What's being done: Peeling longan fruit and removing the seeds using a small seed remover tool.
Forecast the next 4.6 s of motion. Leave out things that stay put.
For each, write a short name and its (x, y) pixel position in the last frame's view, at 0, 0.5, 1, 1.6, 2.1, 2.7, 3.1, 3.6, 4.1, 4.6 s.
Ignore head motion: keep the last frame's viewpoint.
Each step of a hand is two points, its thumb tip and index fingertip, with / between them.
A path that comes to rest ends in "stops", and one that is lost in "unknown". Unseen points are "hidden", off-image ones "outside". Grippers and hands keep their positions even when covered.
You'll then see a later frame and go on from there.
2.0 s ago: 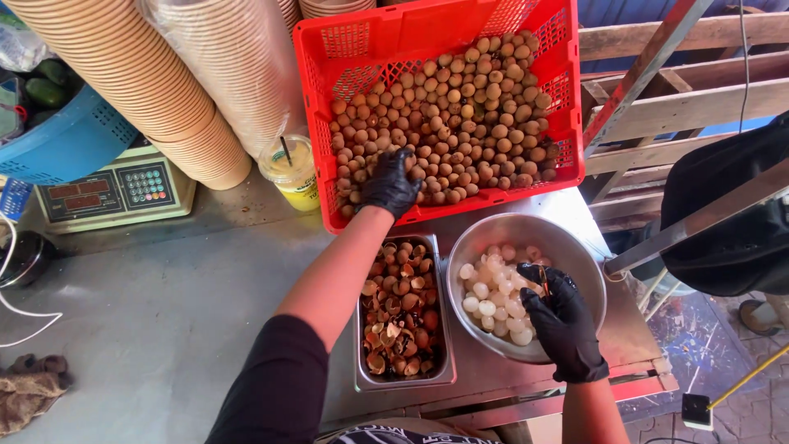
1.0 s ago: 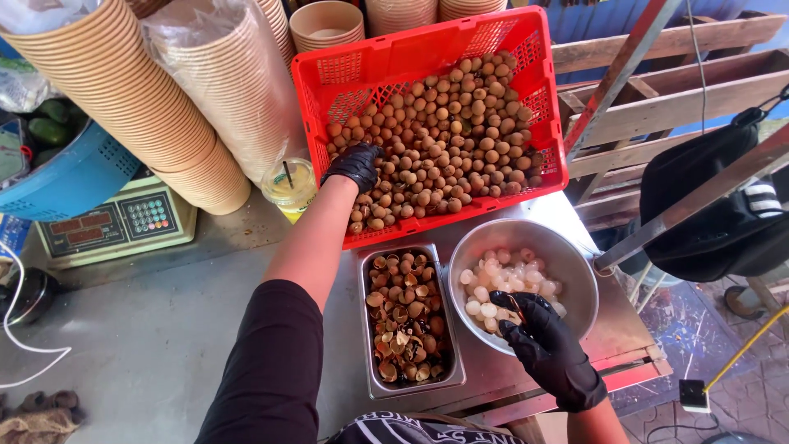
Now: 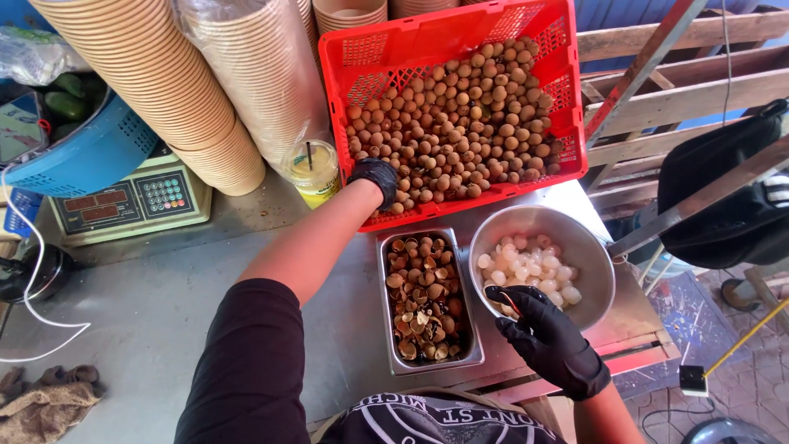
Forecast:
small seed remover tool: (512, 305) (488, 299) (452, 287) (455, 284) (458, 283) (466, 261) (439, 279) (425, 277) (423, 284) (426, 287)
longan fruit: hidden (399, 158) (416, 271) (420, 279) (415, 284) (424, 296) (412, 270) (410, 269) (412, 281) (417, 283)
left hand: (386, 191)/(390, 177) (406, 170)/(410, 153) (412, 269)/(426, 254) (415, 288)/(423, 272) (411, 286)/(420, 271) (426, 299)/(434, 277) (411, 280)/(406, 260) (413, 281)/(407, 257) (408, 284)/(415, 282) (422, 268)/(424, 276)
right hand: (500, 325)/(491, 292) (501, 317)/(484, 294) (453, 308)/(439, 259) (453, 301)/(427, 270) (459, 285)/(441, 255) (452, 269)/(446, 262) (453, 300)/(445, 279) (441, 303)/(435, 279) (439, 306)/(430, 282) (436, 305)/(434, 291)

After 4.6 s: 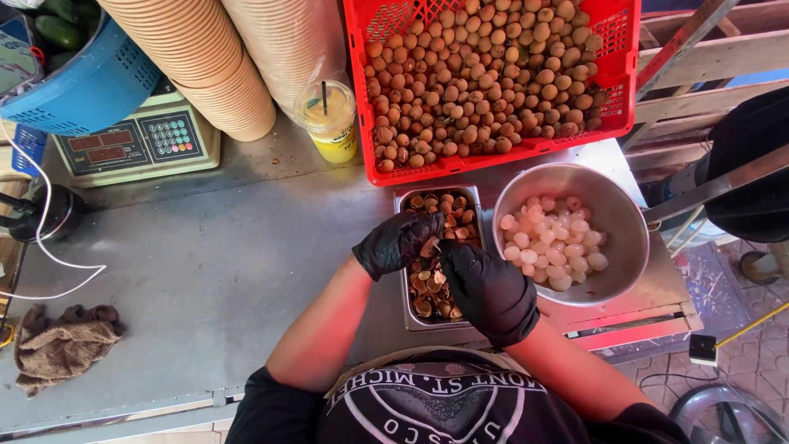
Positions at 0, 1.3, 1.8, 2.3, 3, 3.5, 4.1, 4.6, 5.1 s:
small seed remover tool: (440, 249) (443, 252) hidden hidden (443, 244) (463, 231) (451, 220) (463, 203) (485, 221)
longan fruit: (429, 244) (428, 248) (436, 239) (423, 245) (420, 243) (430, 227) (429, 221) (433, 217) (462, 231)
left hand: (435, 229)/(436, 237) (430, 250)/(434, 244) (430, 242)/(436, 232) (421, 222)/(431, 238) (418, 224)/(425, 241) (418, 229)/(428, 215) (420, 237)/(425, 220) (415, 217)/(414, 208) (440, 226)/(441, 215)
right hand: (449, 268)/(449, 254) (452, 266)/(452, 263) (450, 257)/(448, 248) (445, 257)/(443, 247) (455, 242)/(446, 235) (464, 250)/(466, 222) (442, 233)/(441, 217) (454, 212)/(444, 201) (466, 238)/(463, 218)

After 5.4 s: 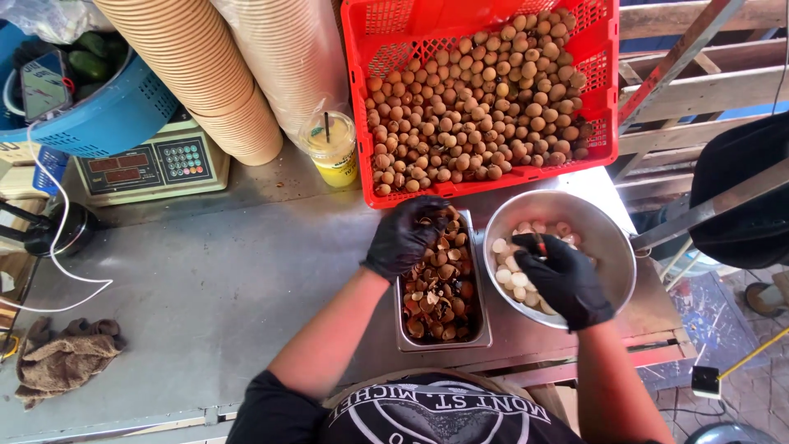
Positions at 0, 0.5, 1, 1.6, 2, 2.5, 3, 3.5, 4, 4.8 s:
small seed remover tool: (541, 247) (547, 252) (488, 250) (441, 263) (454, 249) (465, 237) (451, 253) (446, 250) (446, 253) (439, 264)
longan fruit: hidden hidden (426, 186) (418, 253) (421, 243) (432, 259) (427, 244) (433, 245) (432, 245) (430, 260)
left hand: (443, 224)/(441, 204) (393, 153)/(389, 142) (423, 195)/(432, 174) (417, 251)/(433, 238) (418, 244)/(427, 228) (435, 260)/(447, 243) (425, 246)/(437, 230) (431, 257)/(432, 232) (431, 253)/(437, 233) (431, 254)/(437, 241)
right hand: (521, 260)/(522, 243) (528, 268)/(539, 238) (501, 268)/(486, 235) (460, 290)/(447, 259) (450, 271)/(432, 234) (487, 270)/(470, 246) (466, 288)/(458, 248) (452, 276)/(451, 250) (450, 278)/(451, 244) (448, 280)/(456, 265)

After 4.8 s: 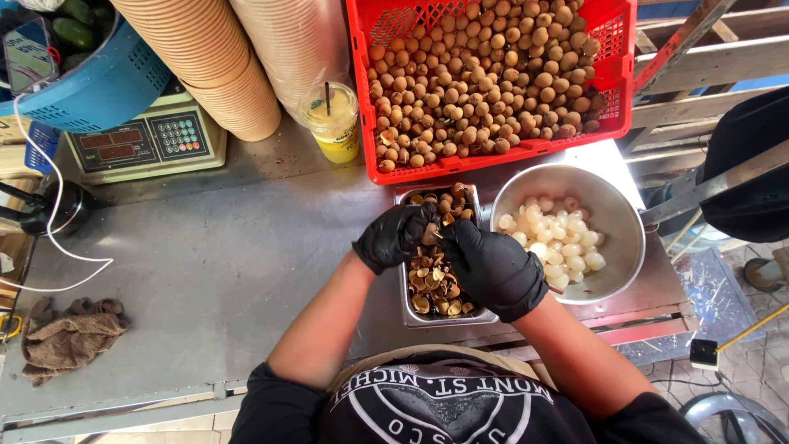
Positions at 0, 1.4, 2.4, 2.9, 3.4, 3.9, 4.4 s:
small seed remover tool: (440, 236) (442, 227) (472, 216) (473, 211) (464, 222) (454, 196) (470, 200)
longan fruit: (430, 233) (432, 228) (444, 220) (448, 220) (426, 202) (424, 207) (441, 217)
left hand: (432, 227)/(438, 214) (429, 219)/(435, 204) (444, 228)/(447, 217) (439, 222)/(444, 215) (411, 202)/(415, 195) (421, 205)/(429, 194) (435, 219)/(434, 208)
right hand: (450, 251)/(457, 236) (450, 234)/(441, 234) (463, 229)/(460, 214) (456, 224)/(456, 221) (454, 231)/(449, 221) (434, 216)/(430, 197) (451, 220)/(449, 201)

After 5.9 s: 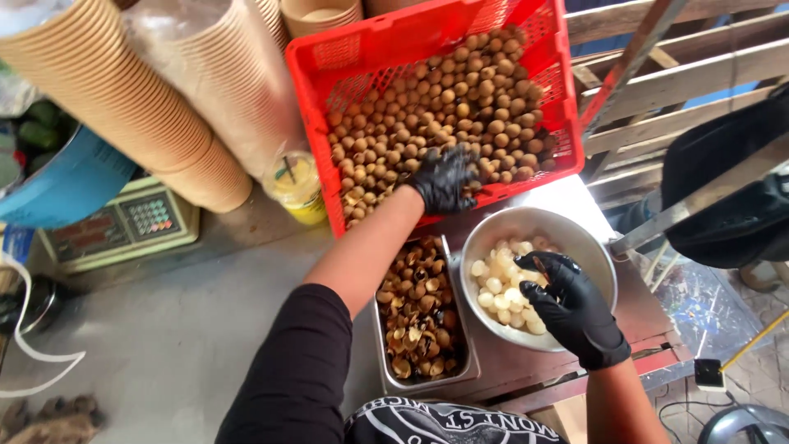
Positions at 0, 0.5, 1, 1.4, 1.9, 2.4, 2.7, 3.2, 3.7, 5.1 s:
small seed remover tool: (544, 273) (543, 281) (540, 288) (474, 288) (419, 302) (413, 310) (397, 318) (395, 310) hidden (403, 298)
longan fruit: hidden hidden hidden (431, 238) (371, 257) (389, 292) (380, 303) (381, 290) (384, 279) (390, 297)
left hand: (469, 204)/(475, 171) (391, 174)/(407, 141) (457, 187)/(454, 181) (426, 248)/(439, 236) (375, 269)/(374, 252) (385, 297)/(394, 271) (372, 305)/(387, 279) (365, 299)/(373, 288) (372, 288)/(378, 275) (389, 305)/(398, 280)
right hand: (526, 289)/(526, 264) (525, 297)/(522, 271) (528, 303)/(520, 278) (487, 305)/(472, 285) (439, 341)/(425, 296) (427, 352)/(403, 294) (421, 348)/(389, 298) (406, 337)/(382, 305) (402, 311)/(376, 277) (415, 321)/(407, 300)

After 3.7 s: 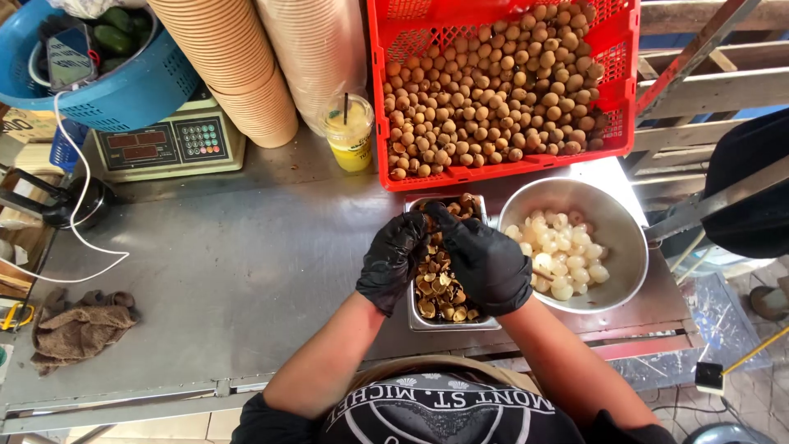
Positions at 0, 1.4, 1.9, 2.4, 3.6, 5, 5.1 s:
small seed remover tool: hidden (452, 234) (439, 241) (439, 245) (446, 238) (454, 229) (452, 232)
longan fruit: (427, 223) (442, 229) (431, 234) (428, 237) (434, 241) (441, 232) (441, 234)
left hand: (414, 229)/(421, 219) (441, 236)/(451, 214) (429, 232)/(439, 214) (432, 226)/(439, 215) (432, 238)/(443, 216) (439, 236)/(447, 228) (435, 229)/(450, 232)
right hand: (451, 245)/(434, 206) (461, 257)/(456, 235) (449, 256)/(448, 248) (451, 255)/(446, 245) (458, 250)/(449, 246) (449, 247)/(449, 236) (444, 248)/(442, 235)

